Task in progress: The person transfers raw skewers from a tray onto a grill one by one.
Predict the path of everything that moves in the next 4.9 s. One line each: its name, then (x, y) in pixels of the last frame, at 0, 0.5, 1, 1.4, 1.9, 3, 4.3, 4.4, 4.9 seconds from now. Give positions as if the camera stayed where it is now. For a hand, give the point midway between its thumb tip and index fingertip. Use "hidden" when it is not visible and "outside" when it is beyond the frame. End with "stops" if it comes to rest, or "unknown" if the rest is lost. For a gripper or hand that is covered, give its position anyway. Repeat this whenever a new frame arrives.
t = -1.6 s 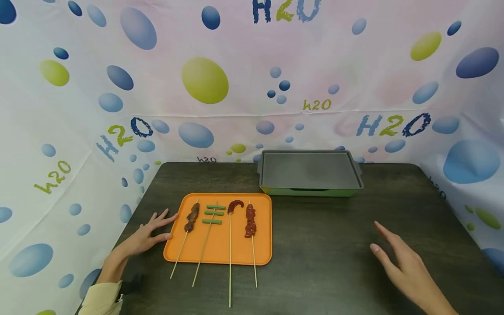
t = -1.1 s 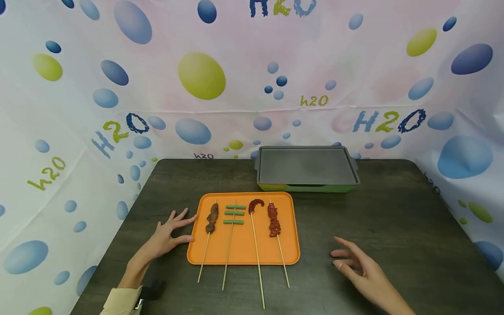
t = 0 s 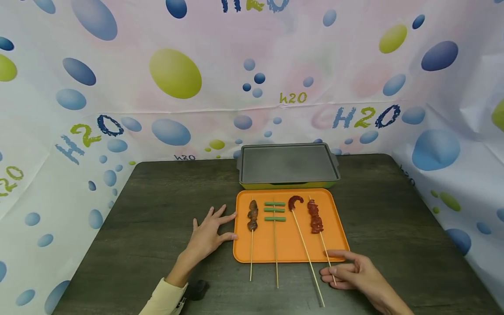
red meat skewer: (317, 221) (318, 219) (303, 204) (283, 185) (263, 167) (253, 163) stops
left hand: (236, 226) (237, 221) (237, 215) stops
right hand: (328, 262) (331, 260) (312, 247) (288, 226) (264, 198) (259, 191) (313, 255) stops

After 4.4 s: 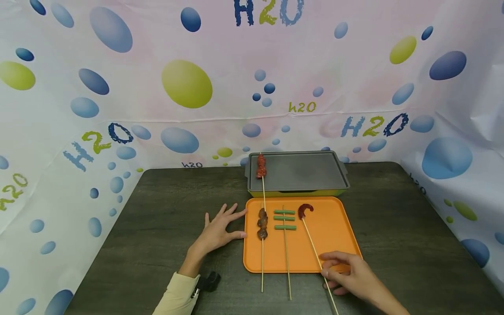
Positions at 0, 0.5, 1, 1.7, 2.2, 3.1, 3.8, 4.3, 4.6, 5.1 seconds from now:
curled octopus tentacle skewer: (303, 219) (303, 217) (301, 198) (279, 170) (275, 163) stops
right hand: (321, 266) (320, 266) (318, 249) (287, 211) (281, 195) (290, 201) (308, 248) (292, 251) (289, 249) (296, 251)

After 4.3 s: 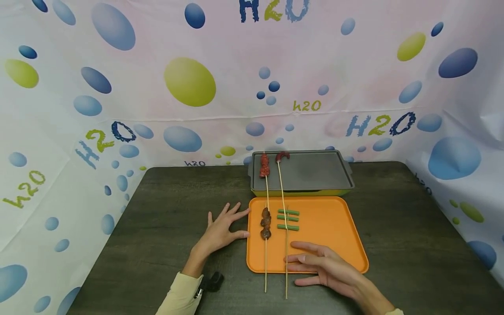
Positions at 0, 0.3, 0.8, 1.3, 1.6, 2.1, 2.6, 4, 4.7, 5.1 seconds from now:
green bean skewer: (287, 227) (289, 226) (296, 225) (312, 210) (313, 189) (308, 172) (305, 169) stops
right hand: (296, 251) (293, 250) (300, 252) (316, 244) (318, 223) (313, 198) (311, 192) (315, 231) (283, 259) (272, 259)

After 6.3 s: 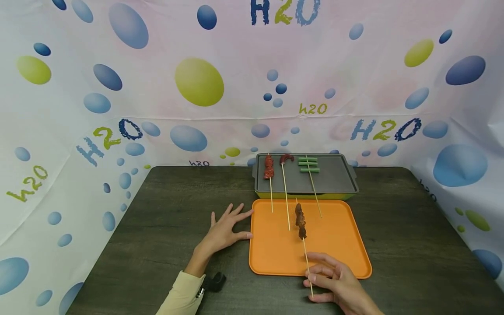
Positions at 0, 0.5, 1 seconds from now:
brown meat skewer: (301, 226) (316, 210) (332, 191)
right hand: (305, 265) (323, 248) (341, 228)

